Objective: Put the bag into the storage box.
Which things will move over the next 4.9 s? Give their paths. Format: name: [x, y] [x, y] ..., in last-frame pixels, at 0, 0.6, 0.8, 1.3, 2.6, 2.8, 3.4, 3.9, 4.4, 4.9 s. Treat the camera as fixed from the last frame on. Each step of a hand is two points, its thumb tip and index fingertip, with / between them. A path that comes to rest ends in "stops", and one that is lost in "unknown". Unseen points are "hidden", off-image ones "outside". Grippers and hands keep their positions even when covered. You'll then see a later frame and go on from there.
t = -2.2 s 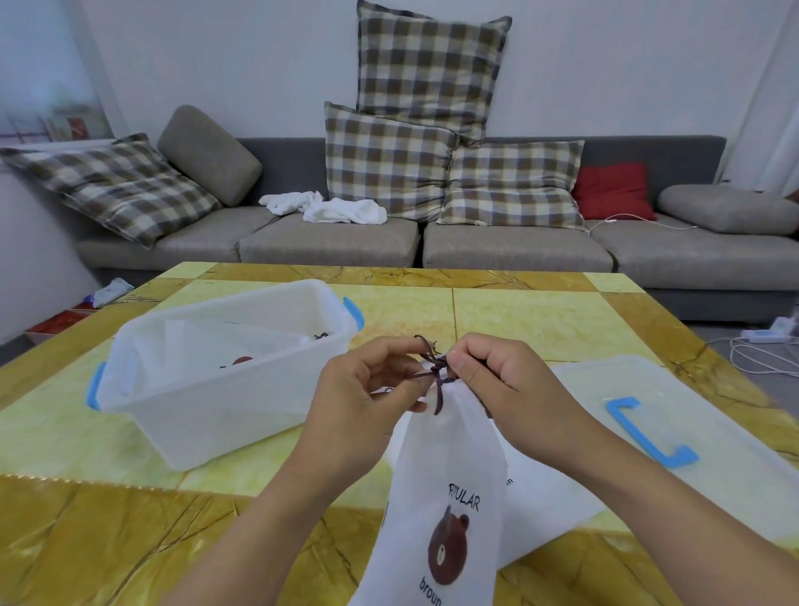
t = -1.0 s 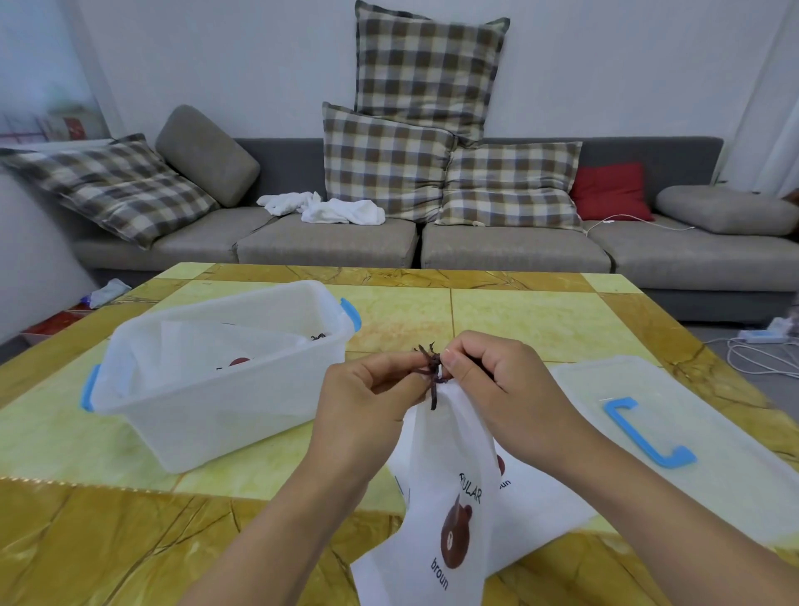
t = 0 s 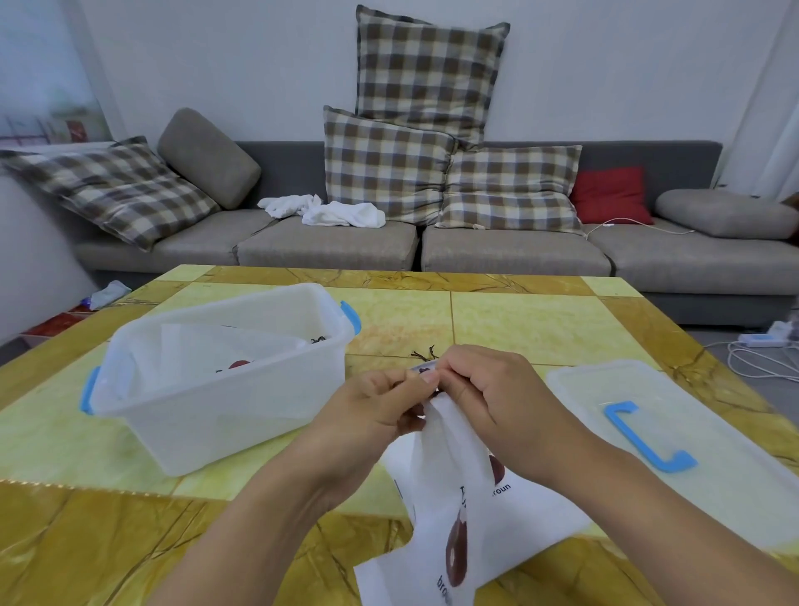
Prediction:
white drawstring bag with bear print: [443, 519] [396, 503] [358, 492] [411, 486] [195, 365] [257, 346] stops
white drawstring bag with bear print: [512, 487] [512, 487] [512, 487] [512, 487] [512, 487] [512, 487] [463, 468] [453, 458] [409, 464] [387, 471]
left hand: [435, 375]/[452, 407] [404, 377]/[417, 368] [384, 368]/[398, 362] [368, 382]/[384, 382] [199, 392]/[199, 384] [264, 375]/[252, 333] [419, 413]/[391, 358] [379, 344]/[401, 351] [312, 339]/[349, 348] [304, 337]/[333, 347]
right hand: [438, 368]/[448, 397] [447, 361]/[458, 394] [447, 358]/[450, 386] [439, 426]/[435, 389] [155, 317]/[178, 327] [402, 355]/[405, 345] [438, 360]/[445, 370] [476, 355]/[508, 382] [485, 380]/[486, 398] [508, 371]/[500, 378]

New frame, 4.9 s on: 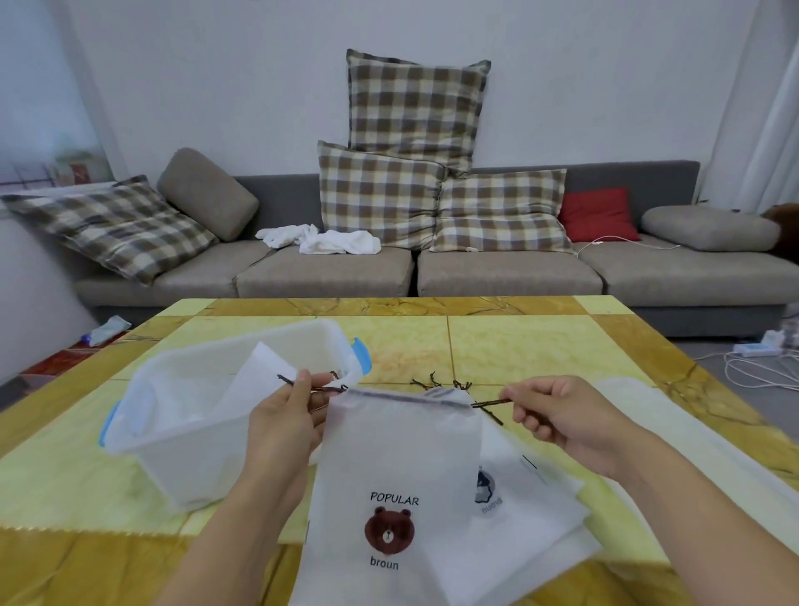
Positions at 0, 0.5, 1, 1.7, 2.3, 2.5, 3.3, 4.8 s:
white drawstring bag with bear print: [393, 502] [412, 486] [436, 471] [455, 511] [465, 507] [471, 508] [417, 501] [419, 487]
left hand: [308, 371]/[336, 379] [284, 375]/[306, 370] [214, 369]/[231, 382] [424, 379]/[441, 417] [440, 395]/[452, 411] [431, 401]/[453, 420] [387, 371]/[431, 381] [367, 376]/[343, 381]
right hand: [505, 395]/[498, 403] [522, 358]/[529, 371] [579, 375]/[603, 379] [429, 374]/[410, 354] [432, 410]/[412, 395] [449, 400]/[421, 398] [442, 445]/[448, 449] [465, 378]/[458, 375]

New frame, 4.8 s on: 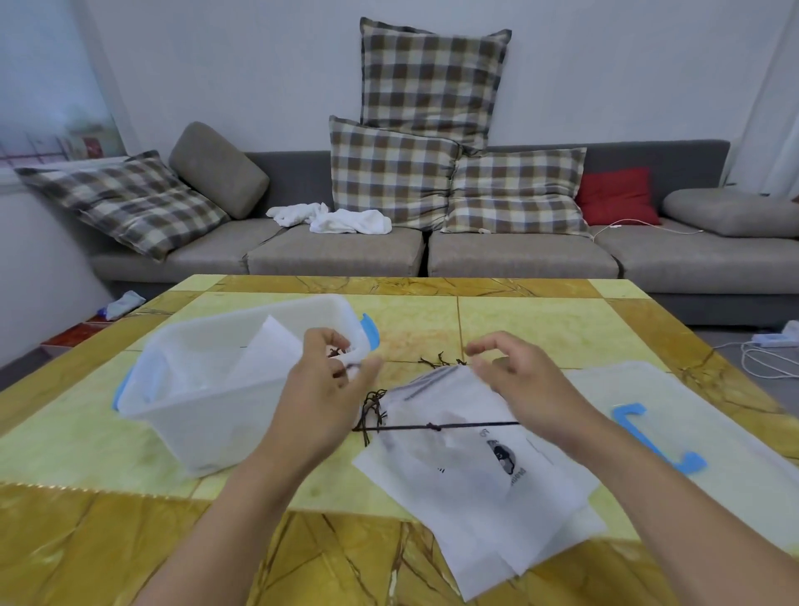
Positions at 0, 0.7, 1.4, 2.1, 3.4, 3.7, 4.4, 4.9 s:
white drawstring bag with bear print: [424, 462] [439, 454] [445, 518] [477, 523] [467, 522] [469, 513] [465, 507] [462, 515]
left hand: [375, 350]/[351, 355] [413, 386]/[402, 418] [426, 375]/[447, 401] [443, 386]/[439, 426] [447, 406]/[462, 404] [441, 399]/[454, 393] [439, 394]/[462, 398] [436, 389]/[445, 376]
right hand: [475, 355]/[468, 352] [450, 403]/[460, 419] [432, 397]/[429, 390] [447, 390]/[434, 378] [455, 371]/[476, 384] [460, 378]/[473, 381] [455, 376]/[440, 386] [459, 370]/[455, 381]

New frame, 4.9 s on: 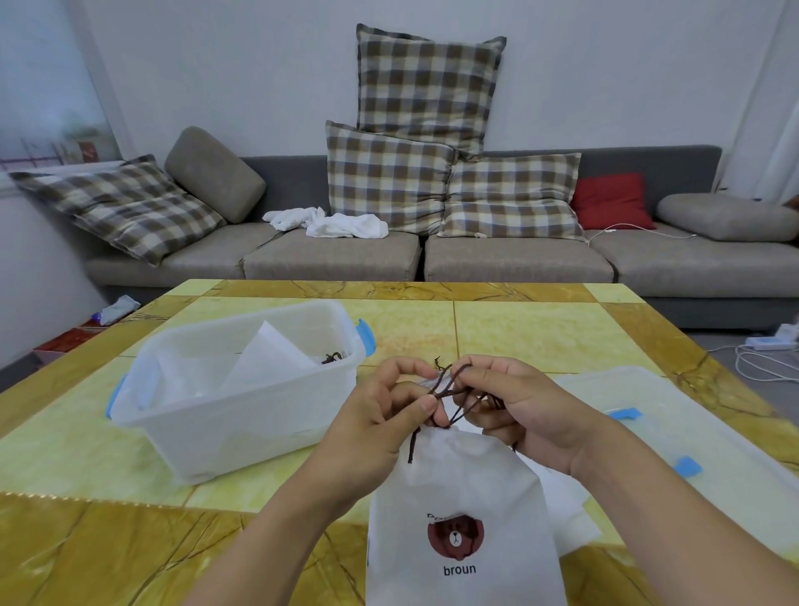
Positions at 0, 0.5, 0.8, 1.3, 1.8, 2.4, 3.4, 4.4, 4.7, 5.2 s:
white drawstring bag with bear print: [458, 522] [456, 522] [457, 524] [458, 518] [467, 504] [435, 473] [445, 492] [452, 500] [452, 495] [417, 468]
left hand: [431, 396]/[440, 382] [436, 402]/[439, 396] [433, 411]/[455, 407] [425, 394]/[446, 395] [446, 390]/[446, 411] [410, 366]/[416, 394] [403, 364]/[440, 383] [448, 384]/[446, 402] [432, 379]/[436, 398] [414, 377]/[403, 344]
right hand: [454, 376]/[451, 387] [459, 375]/[459, 383] [459, 375]/[459, 383] [469, 399]/[488, 429] [433, 375]/[441, 390] [466, 375]/[465, 393] [438, 372]/[439, 377] [435, 395]/[439, 377] [445, 397]/[439, 368] [444, 393]/[439, 379]

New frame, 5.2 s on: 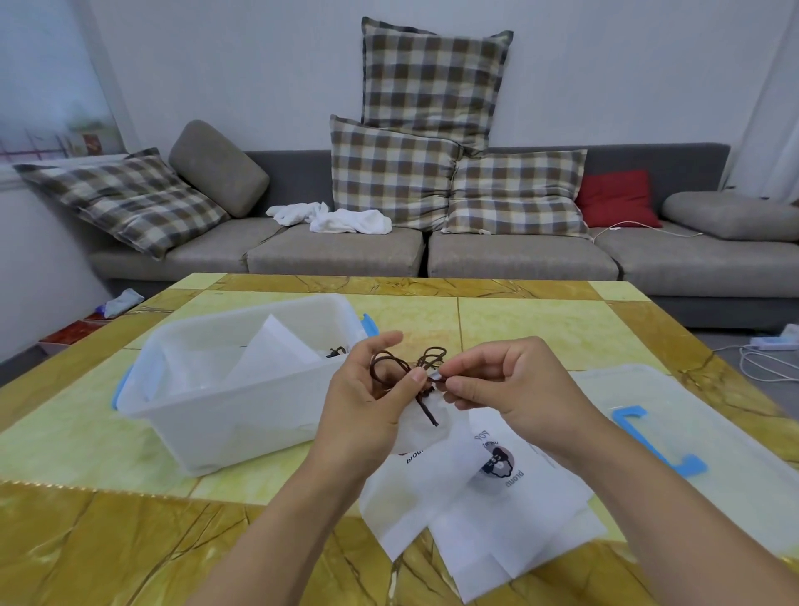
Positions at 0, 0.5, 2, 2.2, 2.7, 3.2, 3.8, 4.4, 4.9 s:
white drawstring bag with bear print: [422, 462] [431, 478] [427, 491] [428, 492] [433, 482] [431, 482] [432, 477] [482, 485] [444, 499]
left hand: [420, 372]/[409, 338] [425, 377]/[429, 367] [429, 382]/[435, 376] [427, 380]/[433, 375] [423, 382]/[430, 380] [420, 375]/[431, 375] [422, 381]/[431, 372] [428, 389]/[451, 380] [423, 382]/[437, 372]
right hand: [450, 387]/[445, 374] [440, 393]/[436, 392] [445, 388]/[440, 401] [448, 386]/[444, 396] [443, 379]/[441, 380] [436, 397]/[423, 392] [428, 389]/[433, 395] [433, 398]/[457, 408] [436, 399]/[420, 375]

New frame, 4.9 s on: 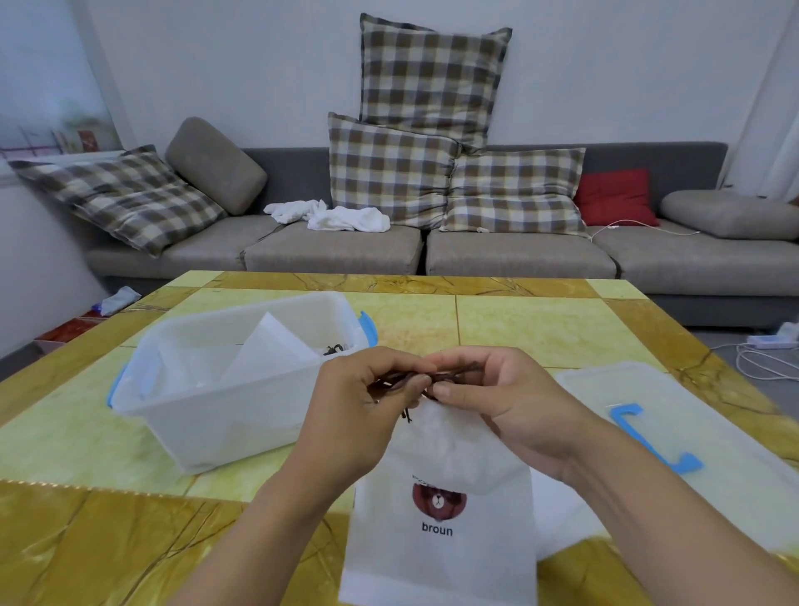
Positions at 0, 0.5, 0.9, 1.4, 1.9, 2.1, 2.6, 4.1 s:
white drawstring bag with bear print: [441, 497] [437, 515] [491, 501] [484, 523] [445, 466] [417, 482] [427, 484] [428, 486]
left hand: [420, 380]/[434, 369] [418, 372]/[433, 363] [421, 387]/[441, 368] [435, 395]/[453, 381] [416, 387]/[411, 352] [388, 378]/[398, 366] [411, 381]/[428, 378] [432, 384]/[439, 390]
right hand: [433, 397]/[417, 373] [442, 389]/[415, 368] [458, 372]/[433, 355] [431, 401]/[423, 405] [430, 385]/[429, 398] [431, 375]/[430, 395] [422, 370]/[429, 394] [437, 369]/[454, 397]

